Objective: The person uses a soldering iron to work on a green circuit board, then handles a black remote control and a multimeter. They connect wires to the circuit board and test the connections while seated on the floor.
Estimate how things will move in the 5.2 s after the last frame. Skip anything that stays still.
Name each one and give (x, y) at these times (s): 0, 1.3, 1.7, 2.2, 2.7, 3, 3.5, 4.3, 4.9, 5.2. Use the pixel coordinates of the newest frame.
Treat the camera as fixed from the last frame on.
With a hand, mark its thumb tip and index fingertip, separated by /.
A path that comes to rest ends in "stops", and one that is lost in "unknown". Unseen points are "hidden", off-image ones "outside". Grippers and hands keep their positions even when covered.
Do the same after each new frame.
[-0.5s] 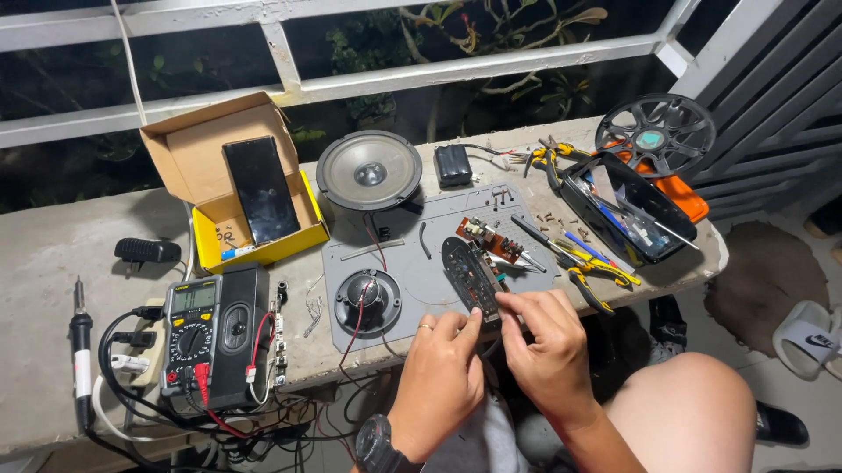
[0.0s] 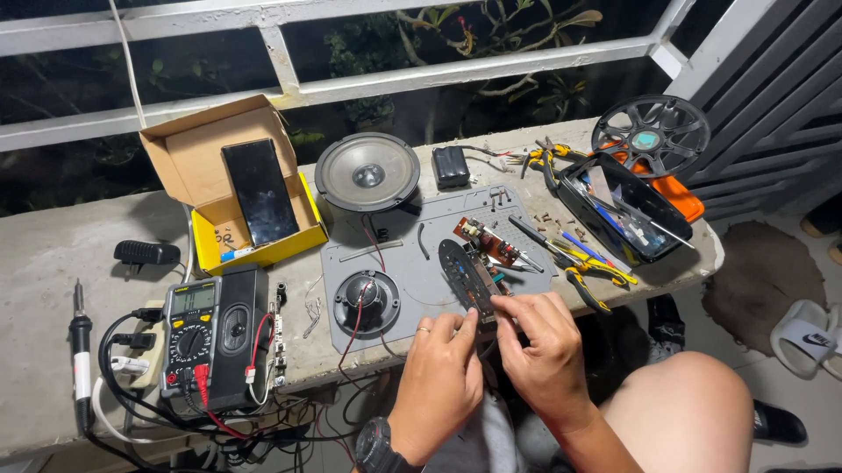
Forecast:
left hand: (467, 351)/(476, 310) (467, 347)/(476, 307) (468, 347)/(477, 307) (469, 347)/(478, 307) (470, 347)/(477, 307) (467, 342)/(476, 306) (461, 337)/(468, 305) (428, 408)/(430, 380) (396, 418)/(395, 416) (429, 396)/(437, 371)

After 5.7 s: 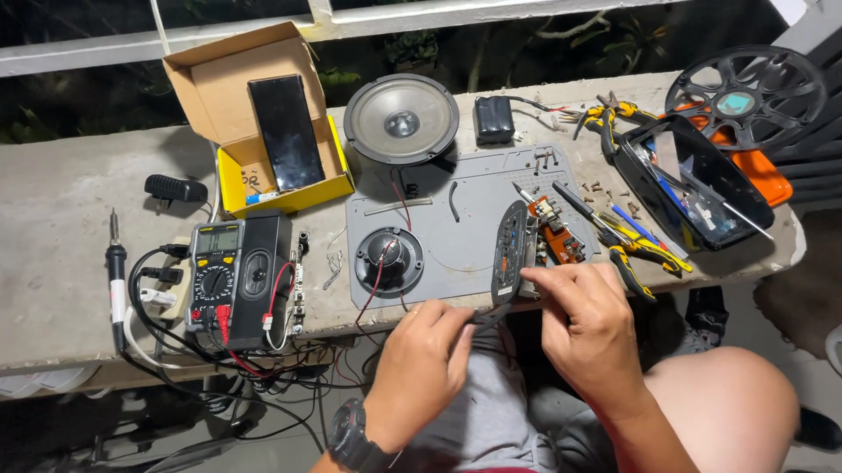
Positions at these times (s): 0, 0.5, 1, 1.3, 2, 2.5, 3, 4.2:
black oval panel with attached circuit boards and wires: (513, 254) (525, 252) (537, 257) (530, 264) (490, 272) (468, 283) (469, 305) (438, 297)
left hand: (471, 329)/(472, 316) (508, 308)/(504, 307) (504, 295)/(503, 297) (481, 287)/(484, 295) (426, 302)/(428, 304) (403, 318)/(403, 320) (407, 337)/(409, 335) (381, 327)/(382, 334)
right hand: (553, 287)/(524, 273) (591, 303)/(582, 289) (518, 385)/(514, 365) (531, 385)/(518, 354) (532, 368)/(535, 370) (524, 371)/(511, 374) (516, 355)/(512, 354) (531, 338)/(535, 320)

